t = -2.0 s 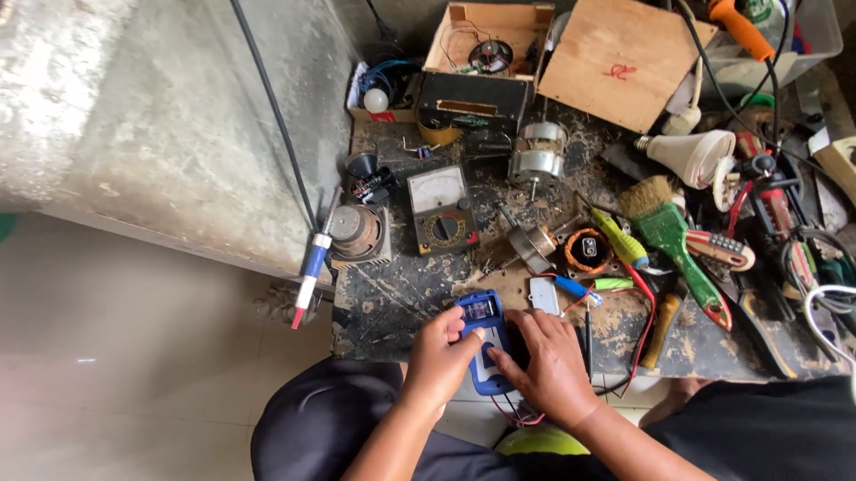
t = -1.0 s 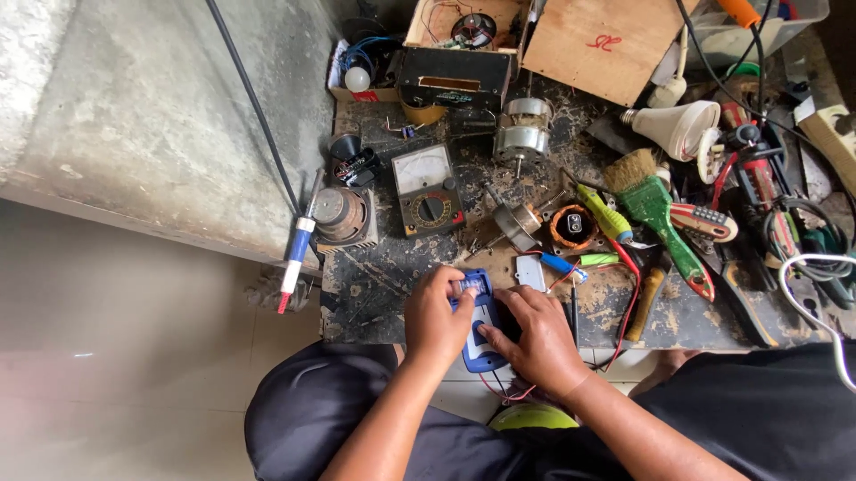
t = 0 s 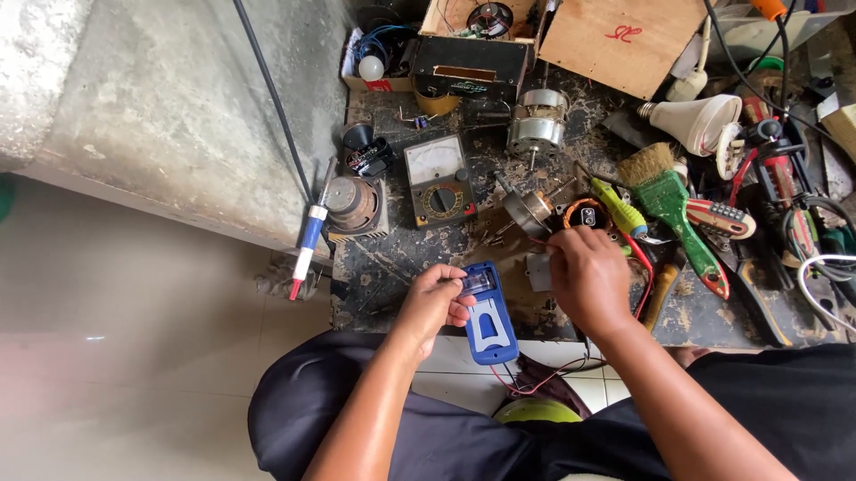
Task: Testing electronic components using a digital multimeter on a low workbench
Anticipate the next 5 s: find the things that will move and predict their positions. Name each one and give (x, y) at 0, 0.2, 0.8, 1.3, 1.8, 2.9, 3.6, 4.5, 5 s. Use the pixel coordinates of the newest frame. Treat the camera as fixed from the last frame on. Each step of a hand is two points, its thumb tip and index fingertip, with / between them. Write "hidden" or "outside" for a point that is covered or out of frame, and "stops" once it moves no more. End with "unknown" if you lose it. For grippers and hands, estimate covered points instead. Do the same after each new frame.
black 9V battery: (476, 282) (479, 285) (483, 290) (480, 294) (480, 294) (471, 297) (470, 296) (480, 294) (478, 301)
left hand: (457, 282)/(464, 276) (465, 290)/(465, 279) (469, 298)/(476, 278) (465, 300)/(479, 281) (468, 307)/(483, 286) (459, 307)/(476, 294) (458, 301)/(472, 290) (473, 294)/(480, 286) (463, 288)/(476, 290)
right hand: (554, 248)/(551, 246) (557, 250)/(551, 247) (504, 300)/(503, 295) (506, 298)/(502, 298) (503, 303)/(502, 298) (488, 310)/(487, 297) (492, 310)/(489, 295) (498, 309)/(493, 298) (489, 320)/(494, 297)

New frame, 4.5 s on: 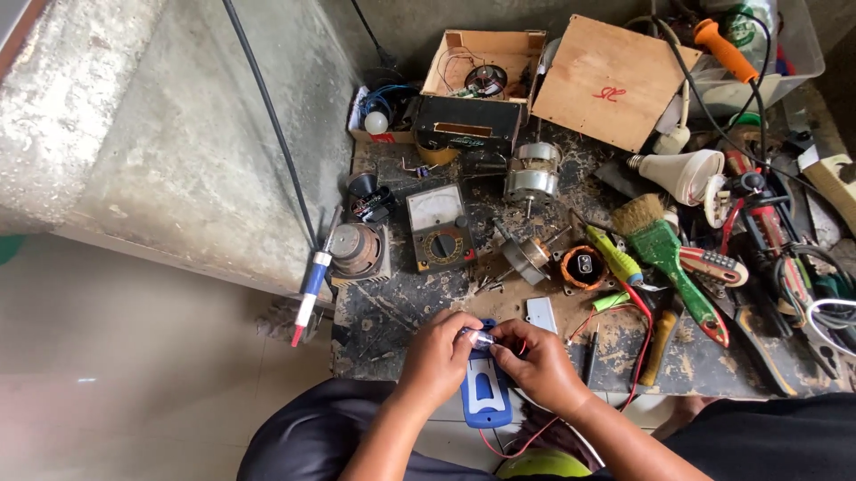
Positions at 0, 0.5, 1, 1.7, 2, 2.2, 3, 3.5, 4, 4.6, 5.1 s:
blue digital multimeter: (484, 377) (484, 377) (484, 377) (489, 366) (487, 367) (486, 366) (485, 359) (481, 361) (463, 338) (459, 330) (458, 343)
black 9V battery: (477, 337) (477, 344) (483, 344) (490, 359) (489, 356) (489, 356) (493, 352) (494, 340) (509, 326) (522, 323) (517, 324)
left hand: (470, 338)/(477, 329) (460, 331)/(473, 332) (478, 356)/(482, 342) (484, 364)/(484, 345) (483, 364)/(488, 339) (482, 363)/(487, 338) (474, 357)/(455, 332) (480, 354)/(455, 327) (477, 339)/(459, 303) (480, 339)/(484, 350) (501, 381)/(477, 337)
right hand: (496, 352)/(491, 341) (487, 363)/(491, 340) (502, 352)/(491, 330) (500, 346)/(497, 347) (501, 343)/(498, 348) (501, 343)/(500, 346) (503, 335)/(500, 339) (481, 362)/(496, 321) (514, 347)/(517, 318) (527, 341)/(521, 314) (529, 343)/(527, 317)

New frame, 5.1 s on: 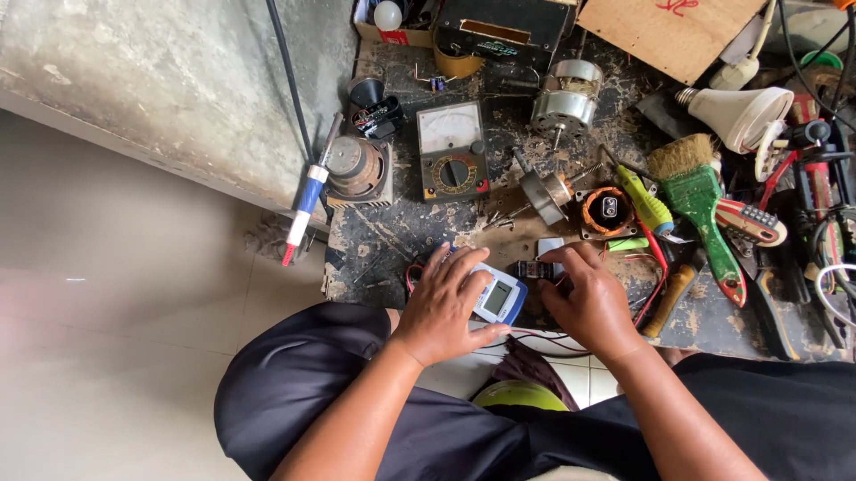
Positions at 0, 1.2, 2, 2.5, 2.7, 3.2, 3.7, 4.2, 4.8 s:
blue digital multimeter: (477, 287) (488, 302) stops
blue cylindrical battery with wires: hidden hidden (559, 299) (554, 288) (551, 283) (546, 272) (557, 276) (556, 275) (544, 261)
left hand: (508, 328)/(489, 279) (501, 267)/(512, 249) (540, 287)/(541, 261) (536, 265)/(535, 261) (527, 253)/(530, 260) (509, 263)/(516, 268) (510, 268)/(521, 274) (510, 269)/(520, 271) (506, 270)/(517, 260)
right hand: (542, 291)/(544, 263) (558, 260)/(556, 234) (568, 254)/(562, 248) (533, 264)/(540, 233) (540, 260)/(537, 229) (540, 283)/(533, 263) (549, 288)/(536, 250) (550, 290)/(539, 257) (533, 271)/(530, 249)

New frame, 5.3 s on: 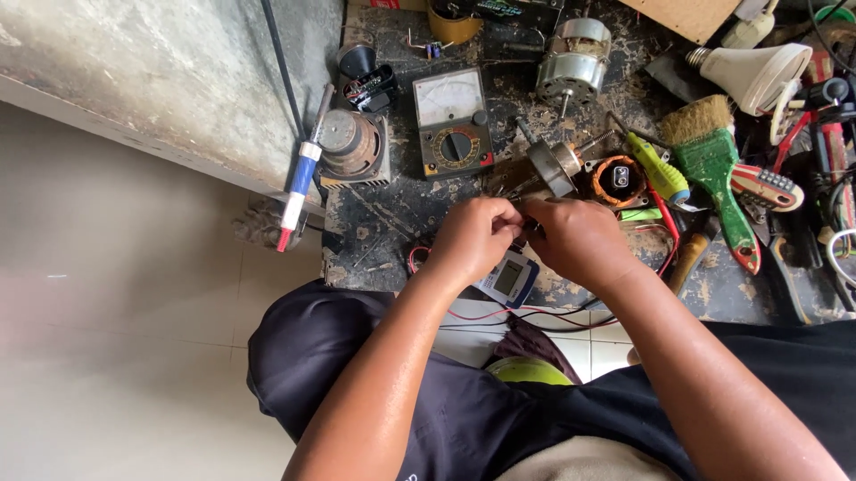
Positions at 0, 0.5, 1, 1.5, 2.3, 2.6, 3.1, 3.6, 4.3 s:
left hand: (511, 236)/(518, 231) (507, 239)/(514, 240) (508, 239)/(513, 240) (508, 241)/(511, 242) stops
right hand: (534, 236)/(530, 216) (539, 248)/(545, 224) (554, 246)/(557, 242) (539, 253)/(541, 245) (532, 257)/(536, 250) (531, 259)/(533, 251) (532, 263)/(531, 256) (542, 260)/(541, 247) (537, 257)/(539, 250)

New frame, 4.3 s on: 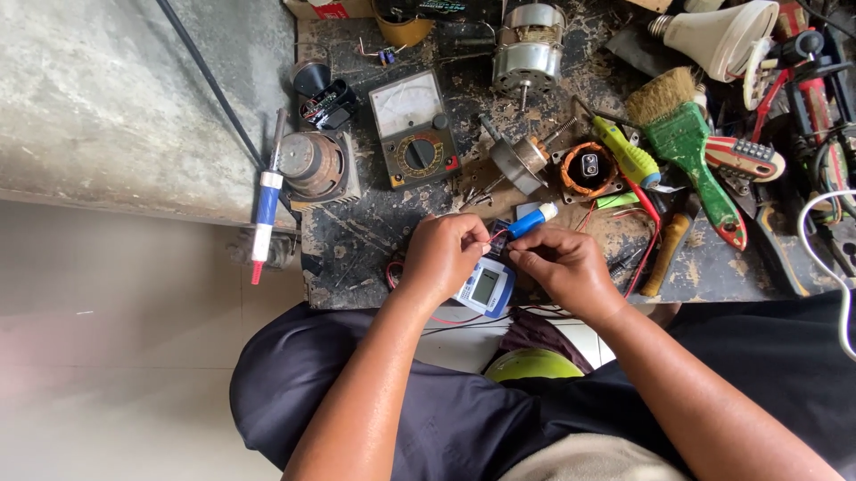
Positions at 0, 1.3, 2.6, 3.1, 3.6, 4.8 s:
left hand: (478, 250)/(482, 250) (476, 252)/(481, 251) (477, 256)/(481, 256) (476, 257)/(475, 261) (473, 257)/(471, 265) (471, 246)/(468, 257)

